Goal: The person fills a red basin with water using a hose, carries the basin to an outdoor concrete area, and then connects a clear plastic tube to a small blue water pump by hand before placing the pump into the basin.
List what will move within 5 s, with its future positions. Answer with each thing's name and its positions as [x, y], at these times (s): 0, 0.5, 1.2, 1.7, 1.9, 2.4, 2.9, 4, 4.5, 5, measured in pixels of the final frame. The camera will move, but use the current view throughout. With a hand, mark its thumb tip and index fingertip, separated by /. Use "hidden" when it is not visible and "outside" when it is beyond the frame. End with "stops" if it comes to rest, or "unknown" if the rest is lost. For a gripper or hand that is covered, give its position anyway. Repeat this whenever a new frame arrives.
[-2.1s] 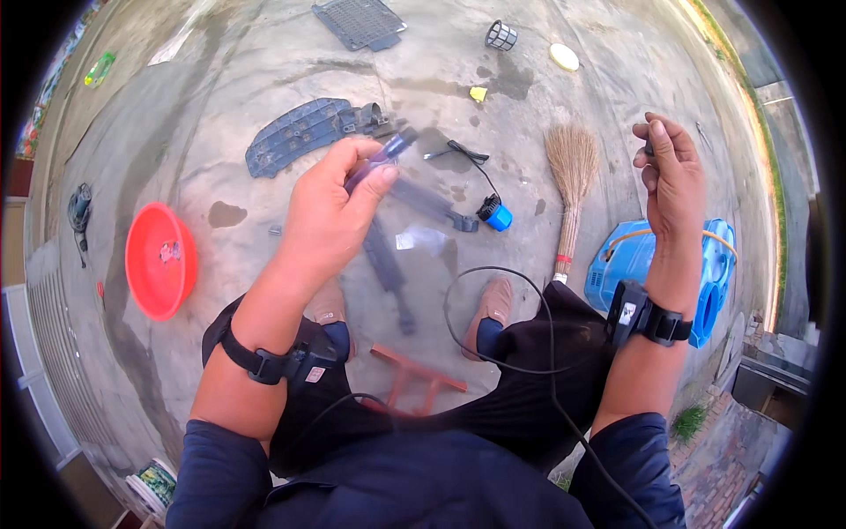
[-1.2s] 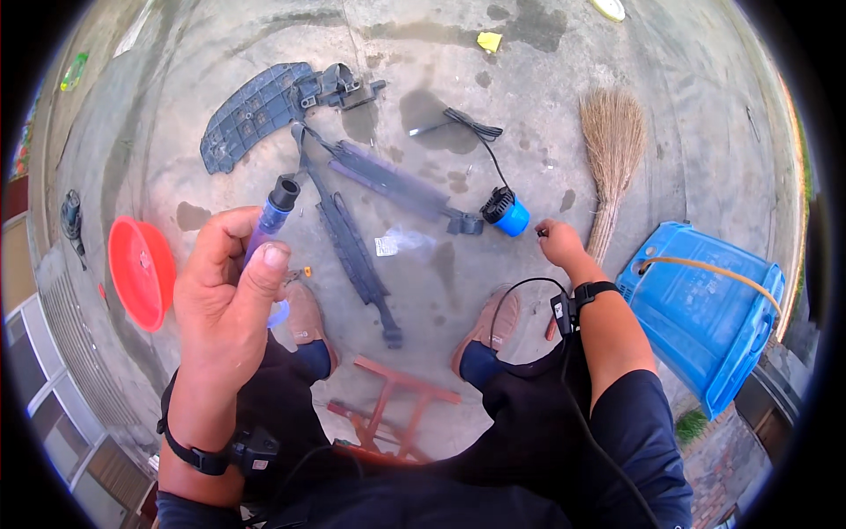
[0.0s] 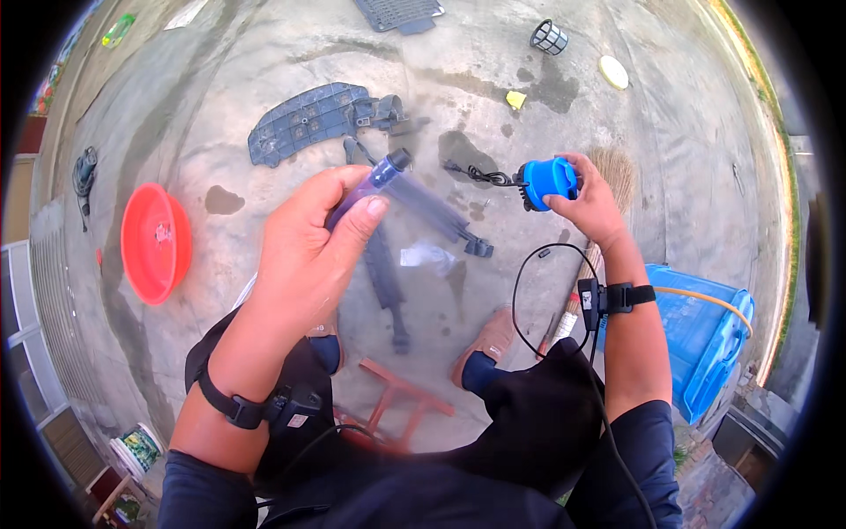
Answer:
small blue water pump with black cord: [547, 183] [510, 345] [320, 440] [346, 396] [351, 393] [354, 393] [350, 402] [347, 402] [356, 400] [426, 372]
clear plastic tube with black connector: [362, 190] [395, 259] [348, 316] [184, 326] [187, 322] [188, 310] [187, 307] [205, 330] [203, 334] [207, 344]
left hand: [380, 203]/[375, 183] [393, 287]/[409, 232] [358, 338]/[373, 291] [352, 337]/[360, 311] [355, 338]/[357, 313] [353, 334]/[360, 316] [352, 333]/[360, 320] [361, 336]/[371, 312] [354, 325]/[357, 304] [376, 333]/[364, 313]
right hand: [549, 205]/[562, 165] [577, 316]/[566, 184] [437, 360]/[438, 220] [430, 313]/[423, 231] [440, 310]/[425, 232] [444, 309]/[424, 241] [431, 317]/[416, 254] [424, 321]/[410, 266] [426, 324]/[432, 237] [528, 240]/[491, 209]

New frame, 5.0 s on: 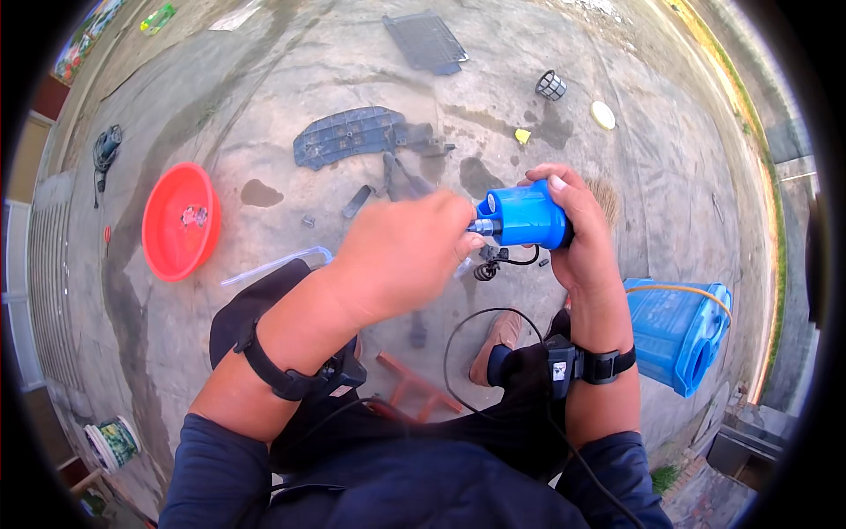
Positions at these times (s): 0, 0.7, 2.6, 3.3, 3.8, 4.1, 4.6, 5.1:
small blue water pump with black cord: [526, 217] [518, 225] [521, 181] [570, 157] [548, 153] [542, 149] [532, 181] [474, 200]
clear plastic tube with black connector: [312, 251] [316, 248] [334, 194] [392, 145] [372, 142] [381, 127] [411, 139] [286, 174]
thin black twist tie: hidden hidden hidden hidden hidden hidden [472, 271] [489, 209]
left hand: [465, 242]/[461, 224] [461, 254]/[460, 237] [476, 217]/[461, 192] [412, 171]/[385, 107] [464, 259]/[473, 222] [459, 268]/[460, 251] [453, 212]/[460, 208] [449, 178]/[464, 183]
right hand: [557, 180]/[533, 172] [543, 189]/[527, 190] [562, 168]/[531, 163] [620, 154]/[579, 146] [605, 152]/[551, 147] [597, 152]/[536, 147] [566, 174]/[528, 186] [507, 210]/[517, 196]

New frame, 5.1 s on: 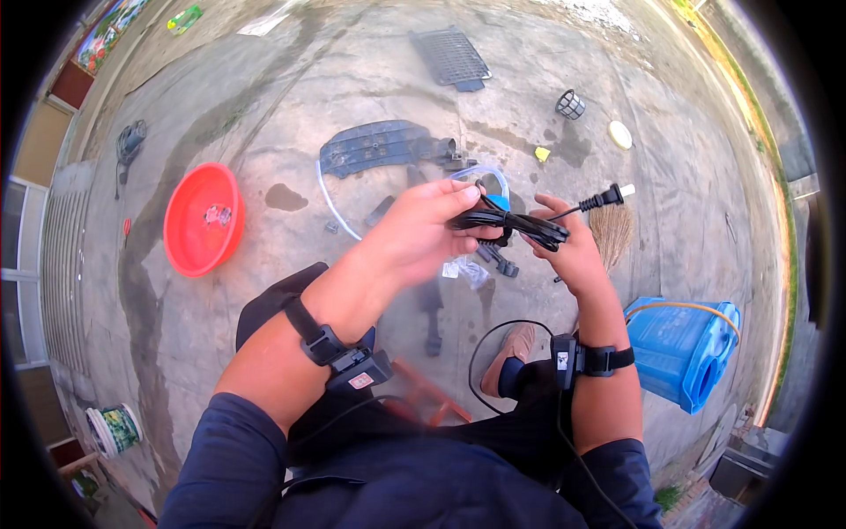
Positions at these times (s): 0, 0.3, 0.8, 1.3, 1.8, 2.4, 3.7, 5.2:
small blue water pump with black cord: [496, 212] [507, 247] [521, 260] [503, 276] [493, 257] [491, 282] [502, 251] [505, 264]
clear plastic tube with black connector: [321, 179] [361, 241] [341, 239] [305, 245] [288, 244] stops
thin black twist tie: [509, 221] [506, 220] [519, 219] [501, 215] [494, 199] [509, 215] [506, 215] [498, 219]
left hand: [473, 191]/[486, 196] [479, 208]/[494, 218] [507, 234]/[503, 222] [485, 211]/[481, 214] [475, 203]/[478, 192] [485, 221]/[494, 216] [496, 224]/[496, 228] [486, 205]/[496, 238]
right hand: [525, 224]/[535, 211] [508, 234]/[503, 207] [520, 218]/[517, 209] [509, 235]/[501, 205] [526, 219]/[511, 206] [531, 216]/[517, 209] [522, 216]/[519, 216] [512, 233]/[528, 242]

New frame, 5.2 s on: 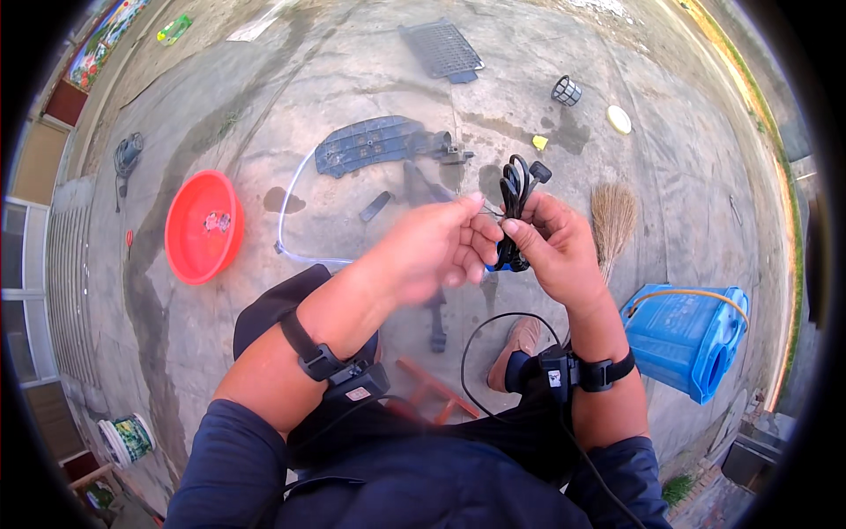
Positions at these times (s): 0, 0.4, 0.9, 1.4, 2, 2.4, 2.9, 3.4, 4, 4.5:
small blue water pump with black cord: [502, 259] [496, 252] [493, 271] [498, 263] [499, 266] [500, 238] [491, 275] [497, 254] [488, 270] [499, 232]
thin black twist tie: [492, 213] [485, 211] [488, 212] [490, 222] [486, 203] [485, 202] [487, 217] [476, 229] [490, 222] [487, 216]
left hand: [478, 199]/[491, 232] [489, 221]/[494, 225] [484, 218]/[483, 214] [487, 218]/[491, 229] [463, 204]/[458, 204] [484, 211]/[493, 216] [475, 220]/[471, 211] [483, 209]/[489, 238] [474, 234]/[478, 220] [482, 204]/[490, 244]
right hand: [508, 226]/[525, 234] [505, 230]/[524, 237] [509, 220]/[502, 224] [502, 228]/[518, 239] [512, 219]/[503, 216] [511, 218]/[510, 217] [509, 225]/[496, 216] [505, 231]/[499, 221] [504, 225]/[492, 222] [508, 222]/[504, 211]

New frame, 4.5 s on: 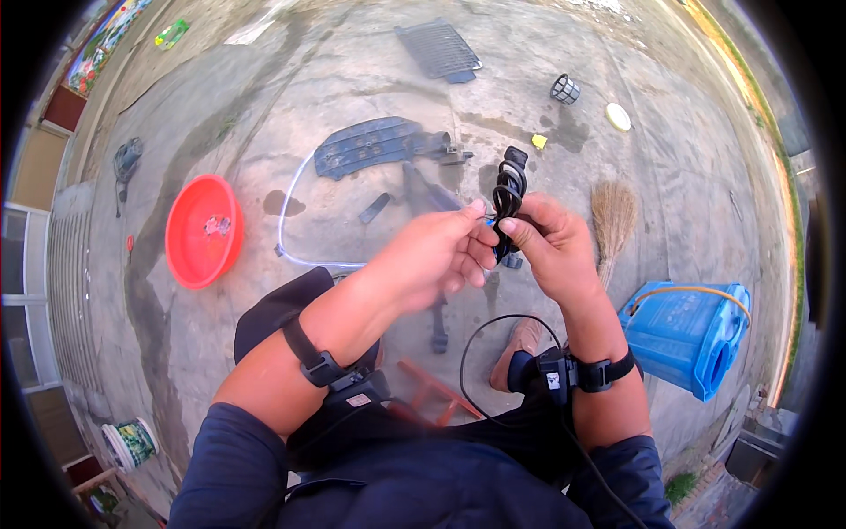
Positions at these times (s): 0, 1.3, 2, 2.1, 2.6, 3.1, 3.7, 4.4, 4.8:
small blue water pump with black cord: [500, 233] [498, 253] [487, 270] [486, 266] [491, 248] [493, 253] [498, 249] [498, 241] [501, 243]
clear plastic tube with black connector: [280, 250] [282, 252] [274, 252] [273, 251] [267, 254] [266, 253] [273, 252] [347, 261] [343, 260]
left hand: [481, 205]/[491, 245] [471, 234]/[465, 229] [490, 208]/[510, 204] [480, 198]/[498, 194] [387, 134]/[394, 133] [429, 166]/[430, 167] [465, 326]/[462, 304] [385, 151]/[372, 145] [383, 148]/[361, 112]
right hand: [508, 223]/[504, 212] [534, 214]/[514, 210] [495, 232]/[475, 227] [500, 224]/[479, 220] [526, 211]/[509, 221] [533, 213]/[519, 220] [551, 190]/[533, 192] [582, 177]/[565, 178] [596, 173]/[577, 175]

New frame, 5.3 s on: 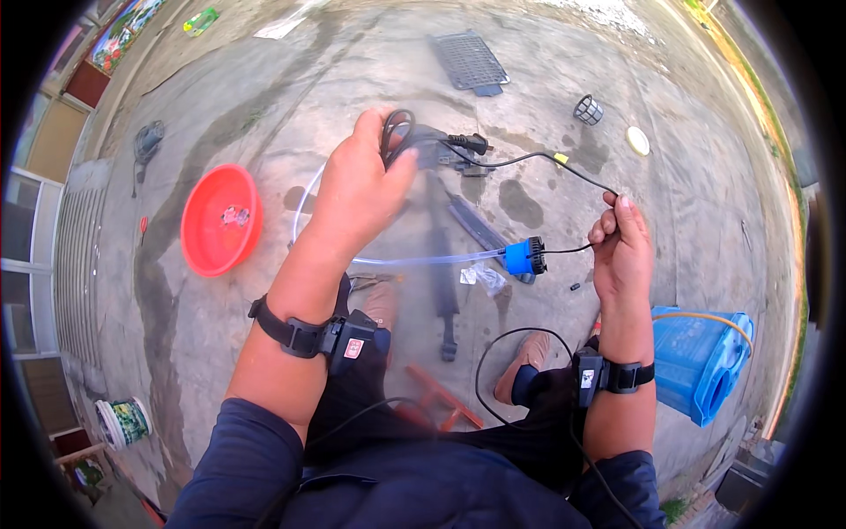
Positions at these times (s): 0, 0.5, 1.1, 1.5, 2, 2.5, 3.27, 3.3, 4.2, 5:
small blue water pump with black cord: [525, 257] [525, 260] [521, 244] [497, 236] [398, 278] [293, 282] [194, 284] [196, 280] [144, 298] [114, 310]
clear plastic tube with black connector: [364, 261] [361, 262] [340, 255] [289, 249] [245, 255] [207, 290] [186, 314] [188, 313] [156, 315] [279, 279]
left hand: [409, 152]/[395, 120] [367, 119]/[371, 117] [279, 101]/[283, 103] [238, 207]/[238, 204] [277, 341]/[281, 346] [254, 375]/[256, 373] [213, 424]/[212, 422] [209, 424]/[209, 421] [150, 330]/[161, 311] [100, 346]/[115, 339]
right hand: [624, 199]/[607, 198] [635, 200]/[618, 198] [618, 191]/[607, 188] [553, 196]/[543, 194] [425, 210]/[422, 212] [253, 200]/[258, 202] [120, 195]/[121, 187] [122, 193]/[123, 185] [130, 276]/[125, 275] [288, 313]/[290, 288]

